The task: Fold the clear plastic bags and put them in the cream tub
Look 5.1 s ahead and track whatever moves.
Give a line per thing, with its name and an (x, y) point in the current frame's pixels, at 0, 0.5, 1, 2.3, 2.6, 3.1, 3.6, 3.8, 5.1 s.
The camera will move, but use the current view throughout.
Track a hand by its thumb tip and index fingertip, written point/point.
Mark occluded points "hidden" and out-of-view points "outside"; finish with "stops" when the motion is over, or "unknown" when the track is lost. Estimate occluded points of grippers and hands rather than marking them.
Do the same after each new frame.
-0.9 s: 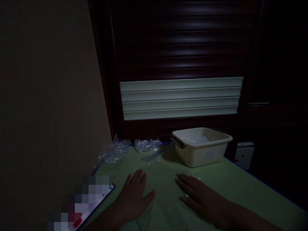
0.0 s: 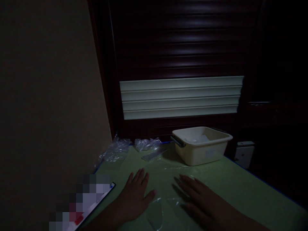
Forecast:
clear plastic bag: (171, 198) (171, 198) (171, 187) (168, 188) (168, 185) (165, 189) stops
left hand: (156, 192)/(149, 176) (156, 193)/(149, 174) (140, 192)/(153, 187) (146, 192)/(149, 190) (154, 200)/(154, 206) (156, 202)/(155, 209) (154, 201)/(158, 205) (156, 205)/(157, 212) (163, 215)/(159, 210)
right hand: (187, 204)/(177, 183) (195, 214)/(182, 187) (155, 223)/(161, 221) (169, 193)/(160, 193) (167, 202)/(155, 197) (171, 190)/(167, 197) (172, 191)/(167, 198) (183, 209)/(172, 208) (172, 201)/(178, 201)

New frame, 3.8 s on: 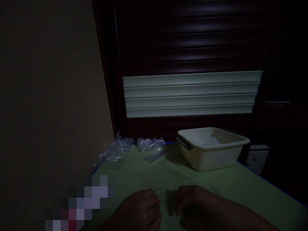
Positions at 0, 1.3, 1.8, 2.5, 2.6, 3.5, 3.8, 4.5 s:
left hand: (158, 214)/(160, 222) (166, 225)/(161, 219) (161, 219)/(162, 221) (168, 221)/(167, 217) (170, 224)/(168, 221) (167, 225)/(173, 229) (167, 229)/(169, 227) (159, 223)/outside
right hand: (190, 223)/(177, 221) (177, 214)/(185, 214) outside/(178, 211) (175, 200)/(170, 187) (174, 201)/(169, 186) (178, 203)/(169, 190) (178, 202)/(170, 189) (176, 201)/(170, 193)

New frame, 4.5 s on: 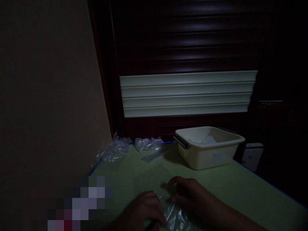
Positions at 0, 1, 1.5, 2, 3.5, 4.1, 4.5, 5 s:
left hand: (157, 223)/outside (160, 218)/(156, 222) (167, 229)/(163, 229) outside/(162, 230) (168, 230)/(163, 229) (163, 226)/(162, 227) (167, 229)/(161, 227) (164, 229)/(161, 227)
right hand: (174, 200)/(168, 192) (178, 200)/(177, 210) (183, 230)/(178, 229) outside outside outside (183, 225)/(179, 225) outside/(172, 225)

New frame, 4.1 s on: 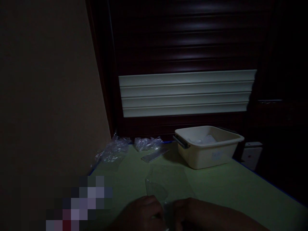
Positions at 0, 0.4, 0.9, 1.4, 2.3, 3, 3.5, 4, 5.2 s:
left hand: (163, 226)/(162, 227) (167, 229)/(161, 227) (164, 228)/(160, 227) (165, 219)/(158, 225) (170, 229)/(161, 227) (168, 228)/(163, 229) (168, 230)/outside outside (169, 229)/outside
right hand: outside (183, 225)/(179, 225) outside/(172, 225) (177, 210)/(171, 197) (173, 206)/(172, 212) (175, 195)/(171, 204) outside outside outside/(175, 230)

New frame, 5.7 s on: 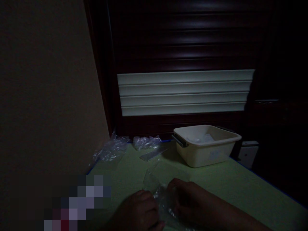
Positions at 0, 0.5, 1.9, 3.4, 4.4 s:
left hand: (164, 223)/(156, 225) outside/(160, 228) outside/(163, 230) outside/(168, 224) outside/(166, 226)
right hand: (179, 213)/(170, 202) (176, 212)/(168, 212) unknown

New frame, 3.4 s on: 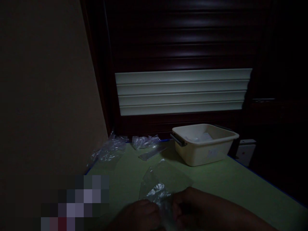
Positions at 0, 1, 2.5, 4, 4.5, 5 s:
clear plastic bag: (164, 191) (163, 191) (173, 206) (170, 208) (171, 205) (170, 201)
left hand: outside/(167, 223) outside/(165, 226) (144, 188)/(149, 188) (139, 186)/(146, 189) (135, 194)/(150, 196) (138, 193)/(149, 196)
right hand: (184, 229)/(180, 229) (182, 224)/(175, 224) (175, 170)/(175, 174) (176, 181)/(176, 183) (178, 182)/(167, 174) unknown

